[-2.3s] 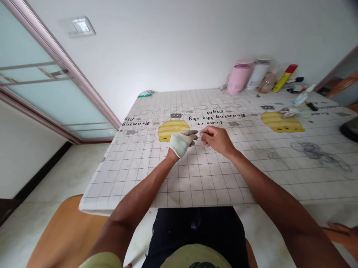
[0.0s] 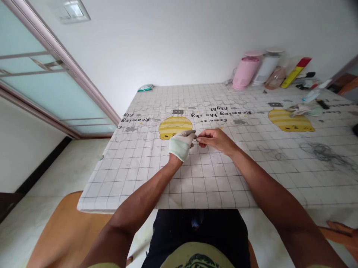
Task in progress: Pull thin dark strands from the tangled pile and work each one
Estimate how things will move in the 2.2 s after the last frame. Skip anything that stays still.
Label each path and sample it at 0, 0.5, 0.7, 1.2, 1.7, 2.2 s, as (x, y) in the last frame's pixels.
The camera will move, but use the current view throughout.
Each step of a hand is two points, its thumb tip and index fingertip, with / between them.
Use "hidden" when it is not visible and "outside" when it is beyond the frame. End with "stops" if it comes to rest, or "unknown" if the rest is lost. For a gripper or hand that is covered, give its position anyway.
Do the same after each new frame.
thin dark strand: (196, 137) (201, 137) (203, 139) (201, 139) (201, 138) (199, 142)
left hand: (194, 134)/(197, 131) (202, 138)/(204, 144) (204, 143)/(207, 147) (202, 146)/(203, 150) (200, 143)/(193, 144) (198, 140)/(199, 145)
right hand: (197, 139)/(198, 141) (200, 135)/(201, 138) (202, 134)/(203, 136) (200, 135)/(201, 137) (204, 137)/(205, 138) (198, 147)/(200, 149)

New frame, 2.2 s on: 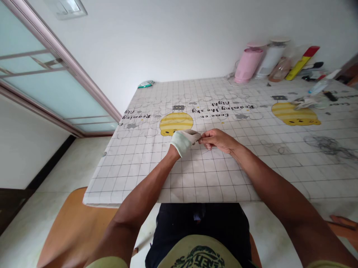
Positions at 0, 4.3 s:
left hand: (199, 135)/(200, 140) (245, 193)/(229, 192)

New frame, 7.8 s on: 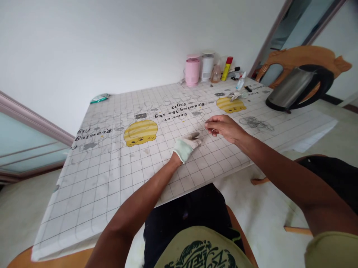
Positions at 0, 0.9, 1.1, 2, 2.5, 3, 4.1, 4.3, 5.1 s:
thin dark strand: (204, 130) (197, 132) (194, 133) (203, 133) (188, 127) (169, 133) (173, 131) (173, 132) (176, 128)
left hand: (203, 140)/(199, 133) (192, 134)/(194, 136) (189, 132)/(192, 138) (199, 134)/(199, 140) (178, 124)/(181, 125) (168, 127)/(171, 129) (173, 136)/(177, 133) (171, 134)/(174, 130) (171, 131)/(176, 129)
right hand: (203, 126)/(207, 127) (197, 129)/(199, 129) (196, 132)/(199, 132) (203, 128)/(206, 129) (192, 129)/(192, 130) (168, 132)/(173, 134) (175, 131)/(179, 137) (176, 135)/(179, 128) (179, 126)/(177, 122)

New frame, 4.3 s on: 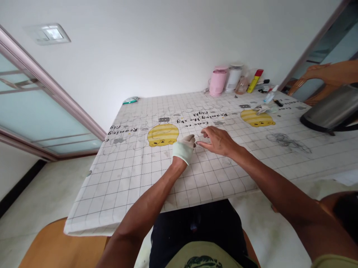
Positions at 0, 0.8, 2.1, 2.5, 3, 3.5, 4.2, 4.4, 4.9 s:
thin dark strand: (196, 139) (200, 135) (203, 131) (204, 131) (202, 137) (205, 136) (202, 141) (203, 140) (206, 140)
left hand: (193, 140)/(196, 137) (195, 138)/(199, 136) (195, 139)/(190, 135) (191, 137)/(187, 130) (194, 139)/(198, 135) (205, 143)/(205, 144) (203, 143)/(202, 144) (199, 140)/(197, 140) (199, 142)/(198, 141)
right hand: (199, 142)/(202, 136) (205, 134)/(201, 130) (208, 130)/(205, 131) (209, 131)/(205, 131) (208, 137)/(203, 138) (208, 133)/(206, 135) (204, 141)/(201, 142) (208, 140)/(206, 143) (212, 140)/(209, 143)

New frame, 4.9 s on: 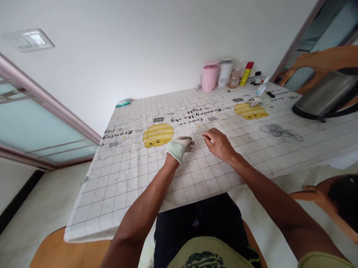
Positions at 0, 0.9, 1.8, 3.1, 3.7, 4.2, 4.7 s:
thin dark strand: (200, 137) (191, 148) (197, 143) (197, 139) (198, 138) (201, 135) (197, 140)
left hand: (193, 140)/(193, 139) (192, 143)/(194, 140) (193, 137)/(195, 132) (195, 141)/(198, 144) (194, 146)/(196, 142) (194, 139)/(197, 142) (185, 129)/(188, 132)
right hand: (205, 137)/(202, 140) (194, 153)/(195, 160) (202, 147)/(200, 150) (203, 138)/(199, 137) (202, 139)/(202, 145) (204, 136)/(202, 134) (202, 141)/(200, 144)

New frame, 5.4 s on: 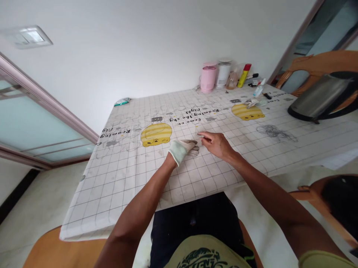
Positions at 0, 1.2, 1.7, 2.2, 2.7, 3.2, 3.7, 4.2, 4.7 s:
thin dark strand: (198, 136) (202, 137) (202, 139) (202, 136) (179, 132) (164, 132) hidden hidden hidden
left hand: (197, 143)/(199, 142) (198, 145)/(199, 145) (202, 148)/(201, 149) (189, 140)/(188, 148) (218, 167)/(211, 172) (219, 170)/(213, 171) (216, 167)/(213, 171) (213, 158)/(206, 165) unknown
right hand: (202, 139)/(197, 136) (205, 137)/(202, 138) (205, 139)/(202, 140) (205, 136)/(203, 138) (180, 133)/(180, 135) (165, 134)/(165, 136) (205, 127)/(207, 131) (227, 141)/(226, 141) (219, 139)/(219, 142)

